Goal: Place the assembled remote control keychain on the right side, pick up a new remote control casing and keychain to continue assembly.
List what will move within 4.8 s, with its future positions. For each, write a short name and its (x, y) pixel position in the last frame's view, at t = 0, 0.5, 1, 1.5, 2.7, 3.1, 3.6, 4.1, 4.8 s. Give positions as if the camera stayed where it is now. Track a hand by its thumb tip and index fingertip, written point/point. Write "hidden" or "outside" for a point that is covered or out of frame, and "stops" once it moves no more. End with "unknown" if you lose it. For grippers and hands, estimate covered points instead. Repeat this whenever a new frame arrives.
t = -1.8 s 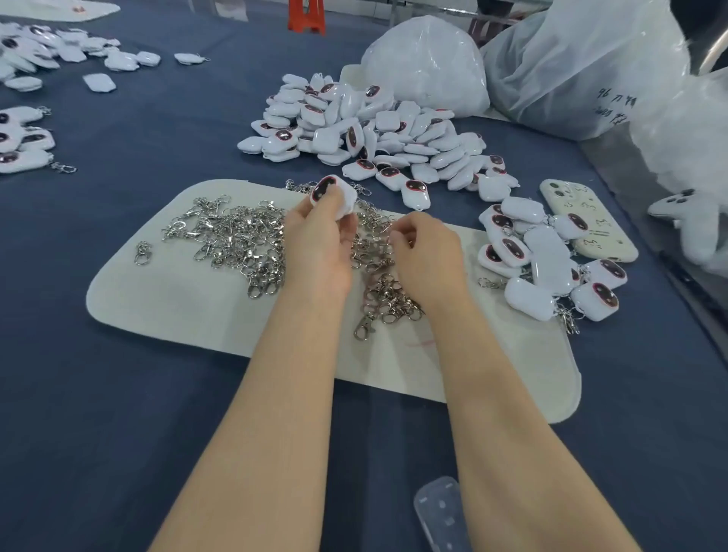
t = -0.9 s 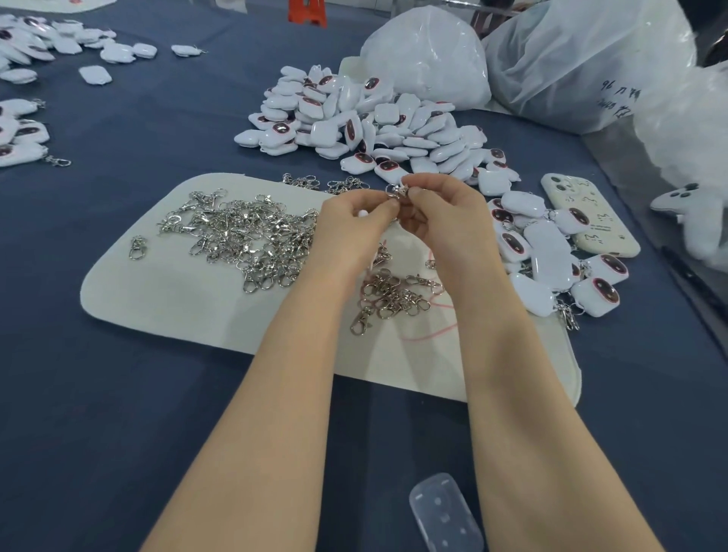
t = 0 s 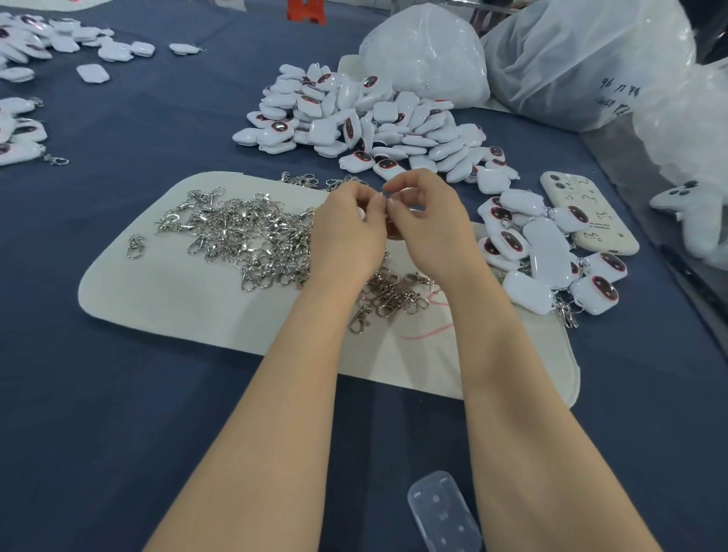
silver keychain clasp with ring: (387, 203) (398, 200) (389, 199) (384, 203) (385, 209) (392, 226) (395, 222) stops
left hand: (375, 189)/(380, 196) (394, 200)/(398, 199) (381, 193)/(386, 197) (370, 195)/(376, 196) (372, 199)/(373, 201) (379, 200)/(382, 201) (384, 201)/(386, 201) (379, 203)/(382, 206) (386, 204)/(390, 205)
right hand: (393, 203)/(383, 191) (404, 196)/(401, 191) (398, 198)/(394, 191) (390, 203)/(391, 196) (385, 210)/(391, 204) (394, 208)/(401, 205) (395, 207)/(397, 206) (400, 206)/(385, 190) (395, 199)/(390, 204)

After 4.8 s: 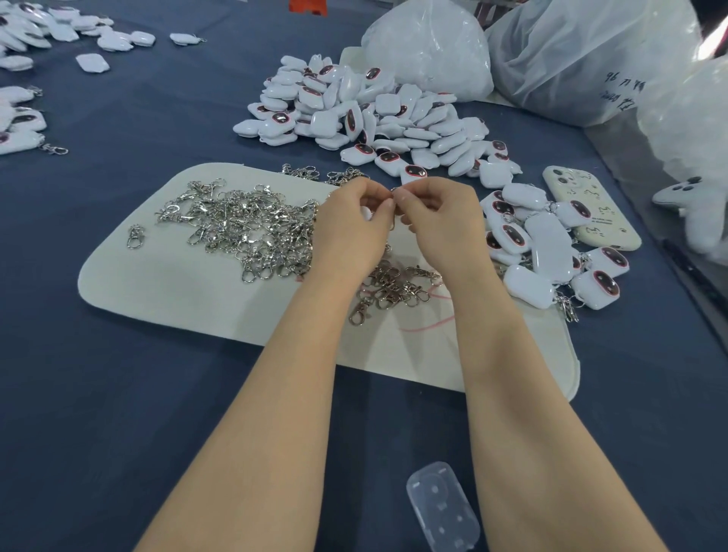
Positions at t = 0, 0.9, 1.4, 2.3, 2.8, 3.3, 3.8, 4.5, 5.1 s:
left hand: (387, 196)/(391, 197) (377, 189)/(381, 192) (374, 188)/(378, 191) (375, 191)/(378, 194) (376, 192)/(382, 194) (389, 193)/(393, 193) (382, 189)/(386, 191) stops
right hand: (397, 191)/(391, 195) (392, 193)/(393, 188) (391, 195)/(395, 192) (386, 202)/(394, 199) (391, 202)/(396, 199) (401, 198)/(409, 195) (398, 200)/(383, 186) (393, 195)/(393, 178) (394, 194)/(393, 188)

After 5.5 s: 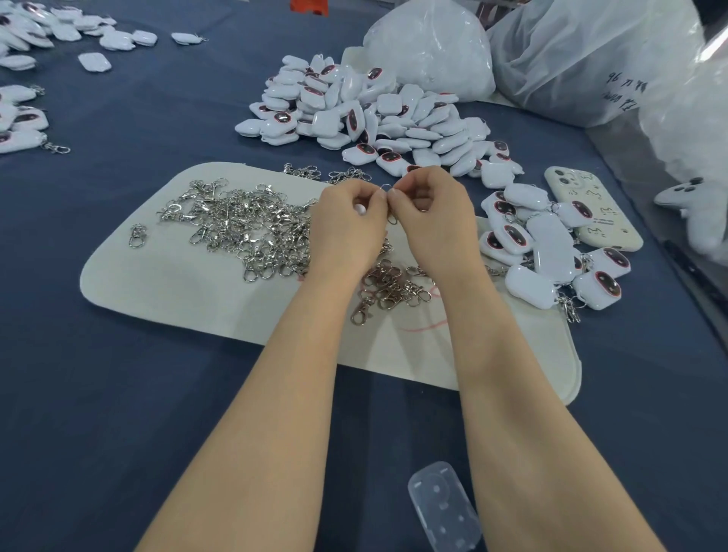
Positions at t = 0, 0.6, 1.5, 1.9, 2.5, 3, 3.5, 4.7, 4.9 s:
white remote casing with dark red oval: (359, 208) (359, 209) (362, 210) (359, 210) (361, 199) (362, 190) (372, 203) (360, 198) (364, 202)
left hand: (379, 188)/(390, 198) (375, 186)/(383, 194) (383, 188)/(394, 194) (372, 187)/(381, 191) (360, 165)/(379, 183) (361, 181)/(358, 178) (386, 195)/(390, 187) (371, 191)/(388, 185) (378, 195)/(382, 191)
right hand: (394, 191)/(395, 186) (389, 193)/(390, 189) (395, 196)/(403, 191) (390, 198)/(391, 194) (400, 193)/(407, 190) (406, 193)/(412, 190) (403, 194)/(409, 188) (400, 198)/(404, 191) (396, 199)/(400, 192)

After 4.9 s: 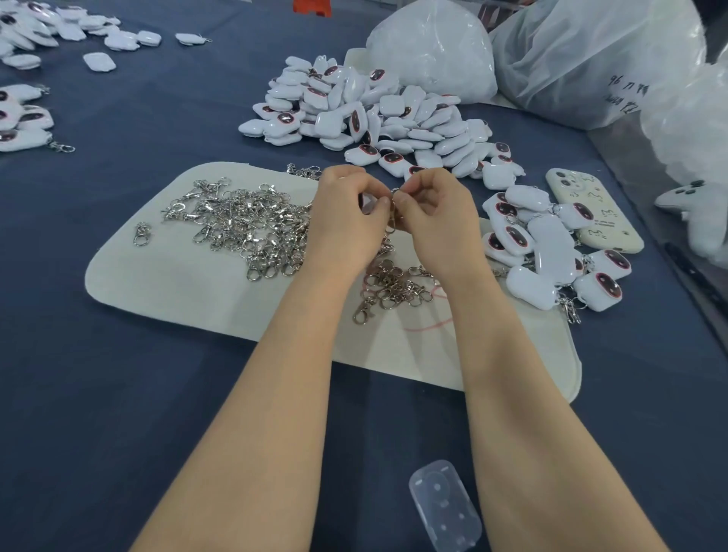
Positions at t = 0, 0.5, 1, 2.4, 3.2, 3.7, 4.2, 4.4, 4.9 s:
right hand: (398, 200)/(402, 193) (389, 207)/(395, 202) (399, 209)/(395, 205) (401, 200)/(398, 194) (396, 206)/(394, 197) (396, 208)/(394, 199) (389, 214)/(395, 209) (388, 212)/(393, 208) (401, 206)/(404, 205)

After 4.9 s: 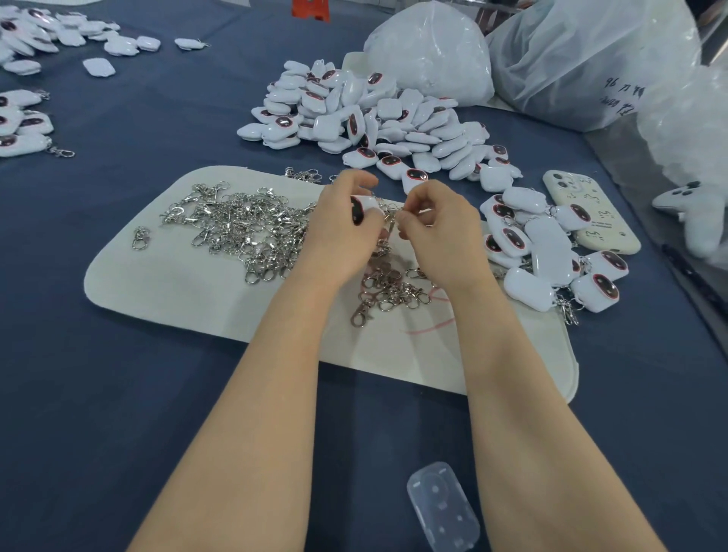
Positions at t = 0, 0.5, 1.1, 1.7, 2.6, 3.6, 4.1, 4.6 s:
silver keychain clasp with ring: (390, 219) (389, 217) (389, 216) (387, 212) (384, 210) (386, 210) (381, 211) (380, 195)
left hand: (374, 208)/(382, 181) (374, 209)/(366, 182) (374, 211)/(372, 185) (370, 208)/(389, 193) (372, 202)/(379, 205) (372, 201)/(374, 175) (364, 203)/(366, 176) (359, 195)/(364, 186)
right hand: (399, 209)/(402, 208) (396, 209)/(398, 207) (396, 210)/(396, 208) (395, 205)/(399, 204) (386, 205)/(391, 205) (394, 206)/(394, 206) (392, 217)/(384, 213) (384, 197)/(380, 189)

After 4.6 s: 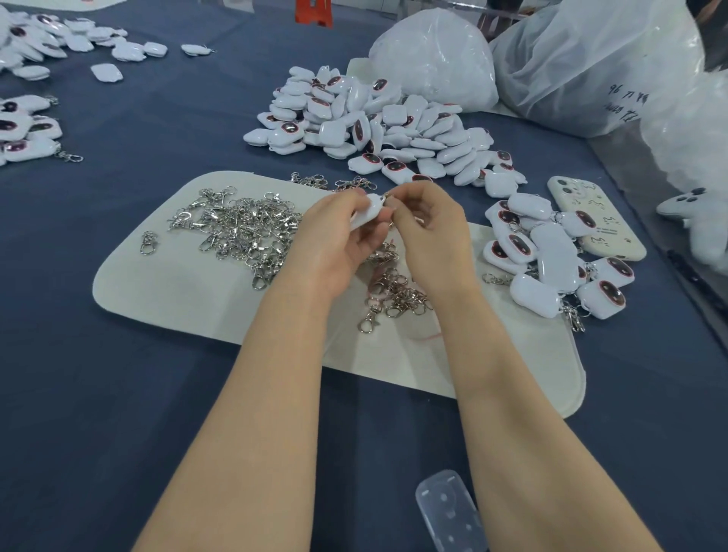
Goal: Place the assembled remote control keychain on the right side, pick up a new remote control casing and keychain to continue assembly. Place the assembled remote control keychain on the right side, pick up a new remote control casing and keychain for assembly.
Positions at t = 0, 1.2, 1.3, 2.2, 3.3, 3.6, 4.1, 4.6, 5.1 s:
white remote casing with dark red oval: (364, 211) (371, 208) (372, 204) (354, 198) (361, 204) (368, 204) (364, 193) (371, 198) (454, 215)
silver keychain clasp with ring: (387, 201) (391, 198) (393, 196) (391, 202) (403, 202) (393, 208) (410, 213) hidden hidden
left hand: (366, 201)/(371, 192) (375, 197)/(381, 194) (377, 194)/(376, 190) (360, 188)/(355, 179) (363, 195)/(363, 196) (370, 194)/(370, 192) (375, 187)/(375, 161) (380, 183)/(372, 182) (262, 176)/(265, 171)
right hand: (391, 203)/(386, 196) (394, 200)/(390, 195) (398, 198)/(394, 190) (386, 206)/(382, 195) (385, 197)/(381, 193) (396, 191)/(390, 190) (394, 207)/(388, 209) (397, 191)/(390, 189) (509, 182)/(522, 150)

